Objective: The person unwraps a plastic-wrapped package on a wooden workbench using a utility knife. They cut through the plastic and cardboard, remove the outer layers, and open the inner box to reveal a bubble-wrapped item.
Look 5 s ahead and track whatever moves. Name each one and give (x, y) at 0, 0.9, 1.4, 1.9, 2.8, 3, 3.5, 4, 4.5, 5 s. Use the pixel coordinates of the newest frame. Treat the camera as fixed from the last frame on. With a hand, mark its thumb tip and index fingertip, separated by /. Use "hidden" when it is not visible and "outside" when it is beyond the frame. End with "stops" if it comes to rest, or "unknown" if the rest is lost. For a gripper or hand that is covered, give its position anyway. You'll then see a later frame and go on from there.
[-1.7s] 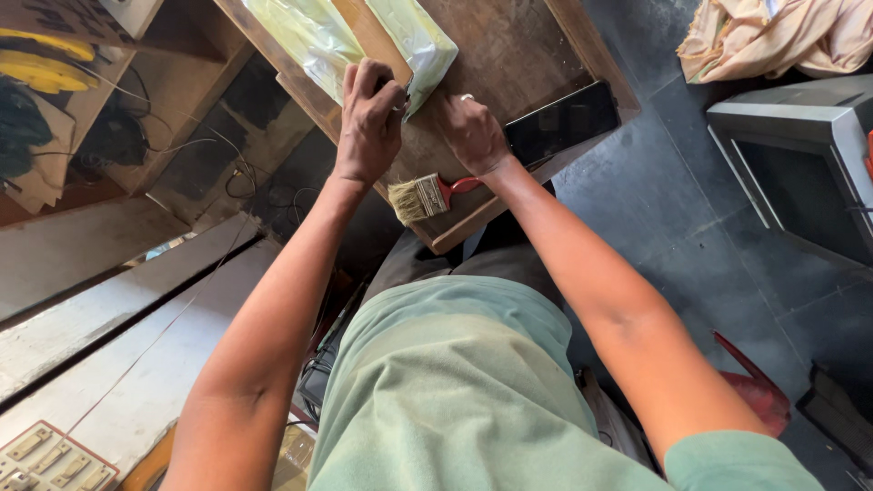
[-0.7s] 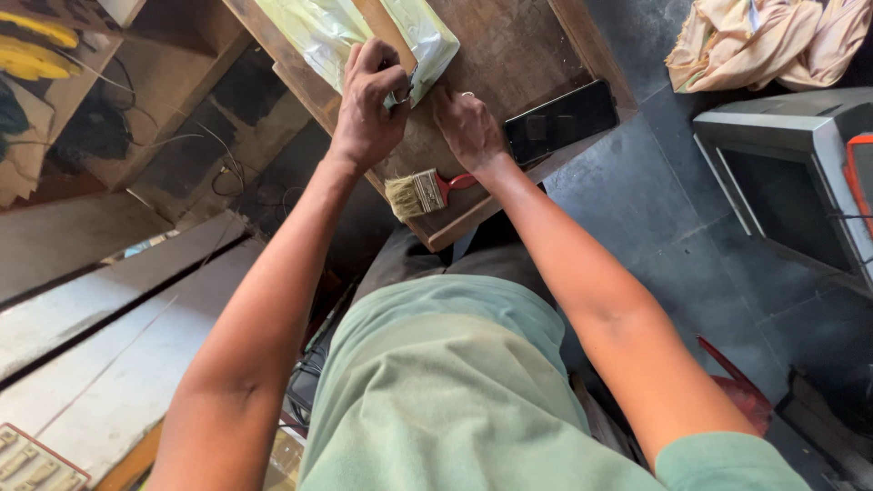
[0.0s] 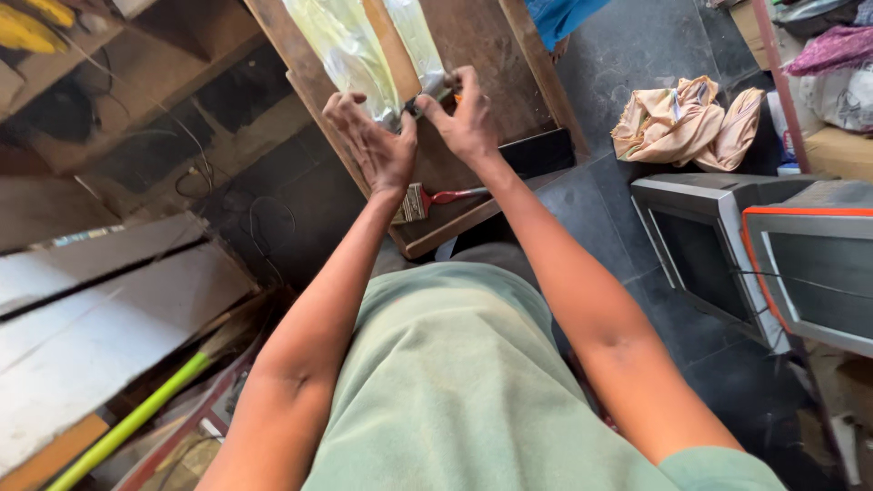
pale yellow plastic mailer bag: (368, 55) (365, 68) (365, 64) (361, 64) (370, 65) (375, 58) (368, 60) (381, 50) (374, 33) (380, 35)
taped brown cardboard box: (389, 48) (380, 56) (378, 51) (374, 49) (388, 53) (392, 48) (398, 69) (401, 67) (399, 63) (406, 77)
orange utility knife: (457, 94) (443, 105) (441, 110) (421, 118) (439, 116) hidden hidden hidden hidden hidden
left hand: (408, 111)/(369, 98) (403, 123)/(400, 145) (402, 133)/(396, 152) (401, 136)/(400, 155) (416, 135)/(401, 144) (402, 137)/(395, 147) (354, 150)/(334, 139) (346, 138)/(350, 56) (334, 127)/(320, 53) (347, 125)/(348, 124)
right hand: (423, 98)/(451, 88) (414, 101)/(413, 102) (408, 110)/(420, 122) (413, 126)/(425, 120) (422, 115)/(431, 108) (451, 106)/(458, 115) (410, 100)/(447, 92) (437, 144)/(436, 140) (447, 94)/(456, 83) (456, 32)/(454, 13)

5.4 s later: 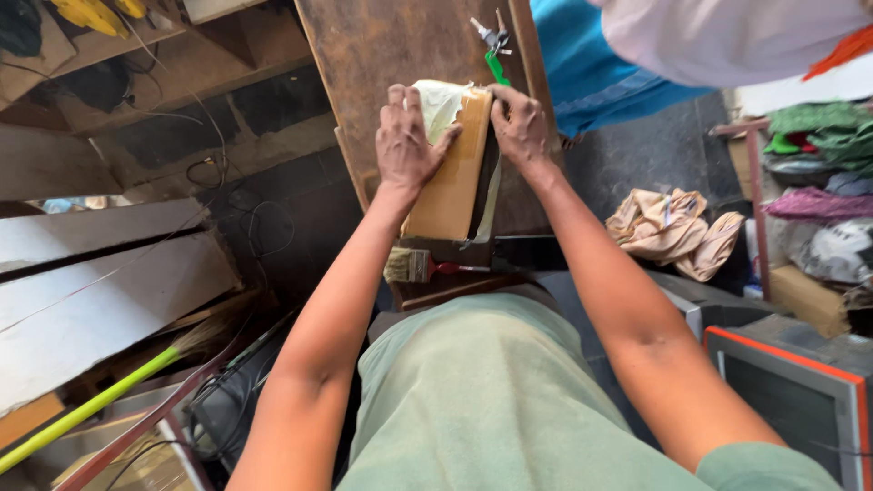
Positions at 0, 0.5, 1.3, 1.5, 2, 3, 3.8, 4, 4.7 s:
pale yellow plastic mailer bag: (436, 109) (403, 157) (380, 159) (378, 161) (367, 160) (401, 181) (403, 178) (394, 175) (387, 196)
taped brown cardboard box: (447, 170) (447, 156) (447, 162) (448, 168) (447, 179) (453, 179) (465, 190) (455, 188) (453, 194)
left hand: (453, 130)/(415, 97) (419, 88)/(419, 87) (408, 87)/(404, 103) (408, 95)/(403, 105) (404, 104)/(399, 115) (383, 125)/(396, 135) (394, 113)/(417, 115) (389, 102)/(410, 112) (405, 119)/(408, 137)
right hand: (497, 100)/(491, 87) (490, 86)/(485, 87) (490, 94)/(491, 96) (474, 104)/(489, 105) (485, 107)/(504, 104) (464, 149)/(471, 123) (479, 183)/(486, 133) (469, 194)/(493, 128) (466, 219)/(495, 139)

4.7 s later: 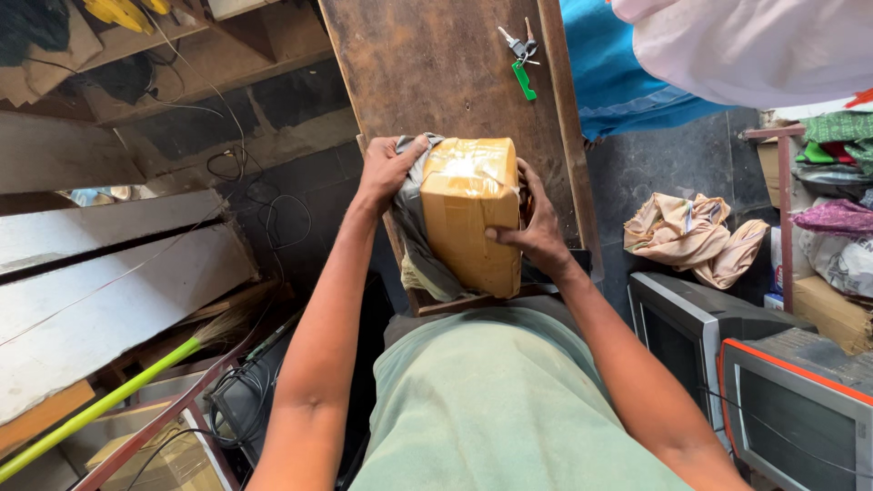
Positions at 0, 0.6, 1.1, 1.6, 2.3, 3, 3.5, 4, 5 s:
pale yellow plastic mailer bag: (413, 225) (423, 240) (401, 212) (394, 189) (466, 283) stops
taped brown cardboard box: (471, 211) (472, 197) (467, 188) (488, 150) (479, 154) (478, 166) (455, 164) (461, 156) (456, 153)
orange utility knife: hidden hidden hidden hidden (514, 211) (543, 208) (537, 208) (485, 123) (509, 186)
left hand: (425, 137)/(427, 152) (407, 132)/(410, 160) (408, 175)/(382, 169) (391, 226)/(380, 209) (423, 198)/(382, 165) (469, 226)/(402, 167) (488, 201)/(432, 122) (487, 187)/(455, 101) (447, 126)/(444, 110)
right hand: (484, 239)/(514, 158) (487, 207)/(515, 146) (495, 186)/(506, 133) (548, 141)/(534, 120) (536, 163)/(518, 141) (547, 164)/(527, 170) (533, 179)/(522, 185) (485, 121)/(492, 126) (507, 181)/(520, 186)

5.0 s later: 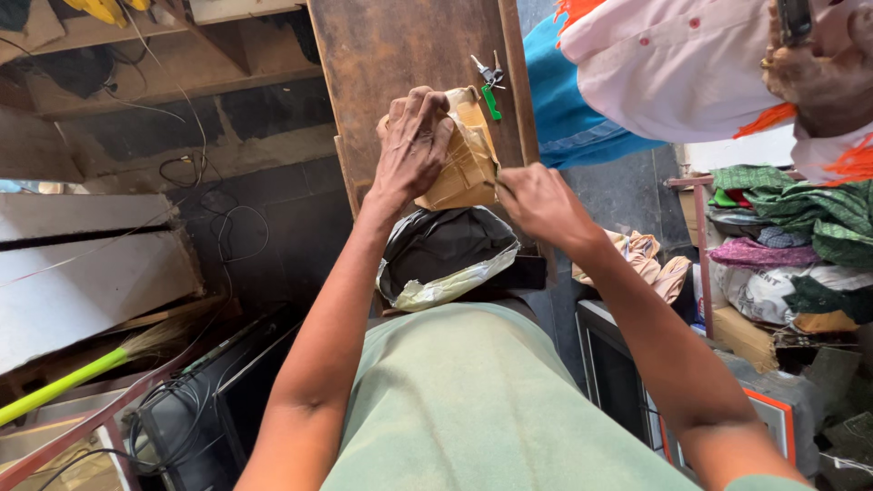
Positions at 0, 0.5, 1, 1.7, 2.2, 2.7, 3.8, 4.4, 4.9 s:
taped brown cardboard box: (453, 150) (457, 158) (455, 154) (458, 149) (461, 166) (448, 153) (447, 135) (443, 132) (450, 145)
orange utility knife: (496, 187) (462, 124) (461, 119) (498, 146) hidden hidden hidden (515, 89) (529, 110)
bubble-wrapped item: hidden hidden hidden (453, 120) (455, 115) (456, 110) (469, 87) (482, 100) (466, 119)
left hand: (448, 125)/(446, 110) (444, 122)/(445, 115) (438, 124)/(443, 111) (444, 139)/(431, 113) (478, 168)/(478, 147) (468, 162)/(469, 129) (500, 154)/(482, 110) (486, 141)/(475, 110) (475, 192)/(469, 166)
right hand: (496, 181)/(506, 189) (465, 135)/(473, 134) (467, 123)/(475, 123) (470, 164)/(502, 143) (485, 167)/(505, 157) (487, 121)/(496, 120) (499, 98)/(507, 95) (495, 85)/(508, 95) (501, 103)/(506, 114)

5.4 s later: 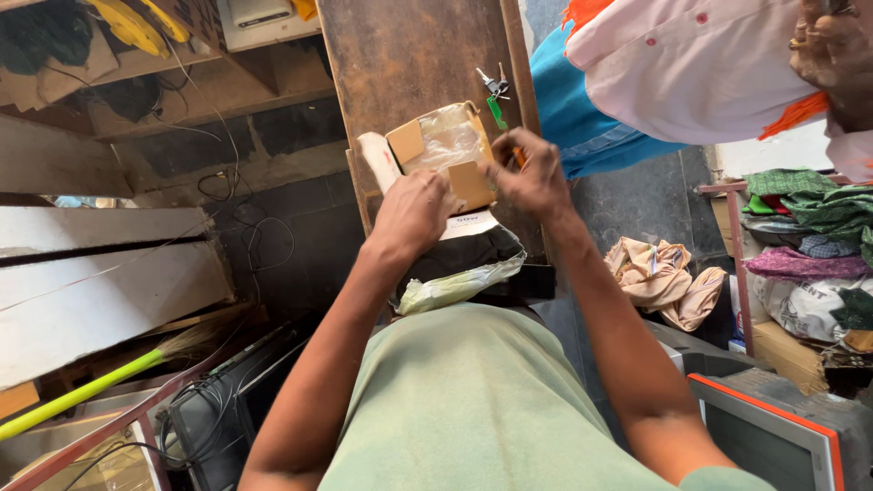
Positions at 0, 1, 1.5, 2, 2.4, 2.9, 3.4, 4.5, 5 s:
taped brown cardboard box: (439, 161) (435, 166) (440, 163) (442, 165) (450, 164) (445, 175) (444, 181) (462, 208) (430, 149)
orange utility knife: (518, 157) (514, 148) (520, 147) (518, 134) (518, 126) (515, 136) hidden hidden hidden
bubble-wrapped item: (450, 138) (464, 140) (465, 135) (463, 129) (462, 125) (457, 141) (456, 162) (467, 194) (482, 195)
left hand: (451, 197)/(440, 198) (477, 156)/(450, 169) (465, 138)/(455, 130) (490, 138)/(481, 130) (492, 139)/(484, 151) (489, 197)/(479, 158) (481, 236)/(476, 220) (412, 133)/(403, 157) (457, 194)/(449, 200)
right hand: (482, 158)/(495, 151) (494, 139)/(500, 139) (498, 133)/(506, 141) (495, 155)/(497, 148) (503, 129)/(506, 126) (490, 145)/(506, 134) (469, 184)/(489, 130) (503, 226)/(495, 218) (483, 205)/(488, 197)

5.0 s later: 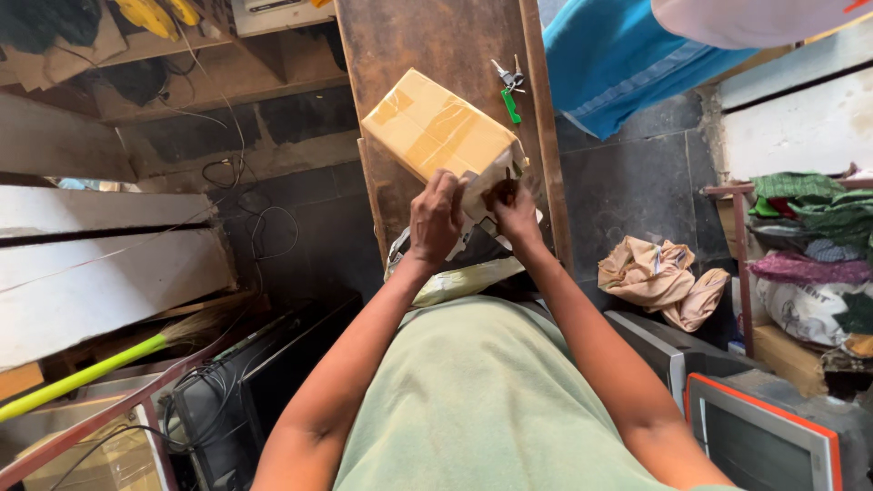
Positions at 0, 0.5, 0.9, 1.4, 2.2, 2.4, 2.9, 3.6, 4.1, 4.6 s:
taped brown cardboard box: (439, 136) (440, 112) (442, 116) (424, 122) (413, 127) (414, 127) (419, 157) (410, 189) (435, 182) (424, 248)
bubble-wrapped item: (491, 184) (492, 170) (492, 161) (492, 151) (487, 132) (492, 123) (495, 149) (488, 175) (494, 188) (505, 226)
left hand: (466, 181)/(458, 188) (448, 160)/(445, 180) (458, 154)/(455, 174) (459, 156)/(459, 172) (330, 90)/(353, 109) (341, 100)/(369, 119) (348, 163)/(361, 165) (332, 190)/(339, 172) (346, 143)/(356, 142) (413, 181)/(426, 223)
right hand: (490, 195)/(496, 187) (529, 195)/(534, 186) (491, 156)/(490, 155) (476, 155)/(484, 143) (472, 140)/(477, 125) (479, 134)/(475, 116) (476, 158)/(480, 142) (492, 174)/(491, 149) (496, 194)/(498, 152) (514, 240)/(505, 190)

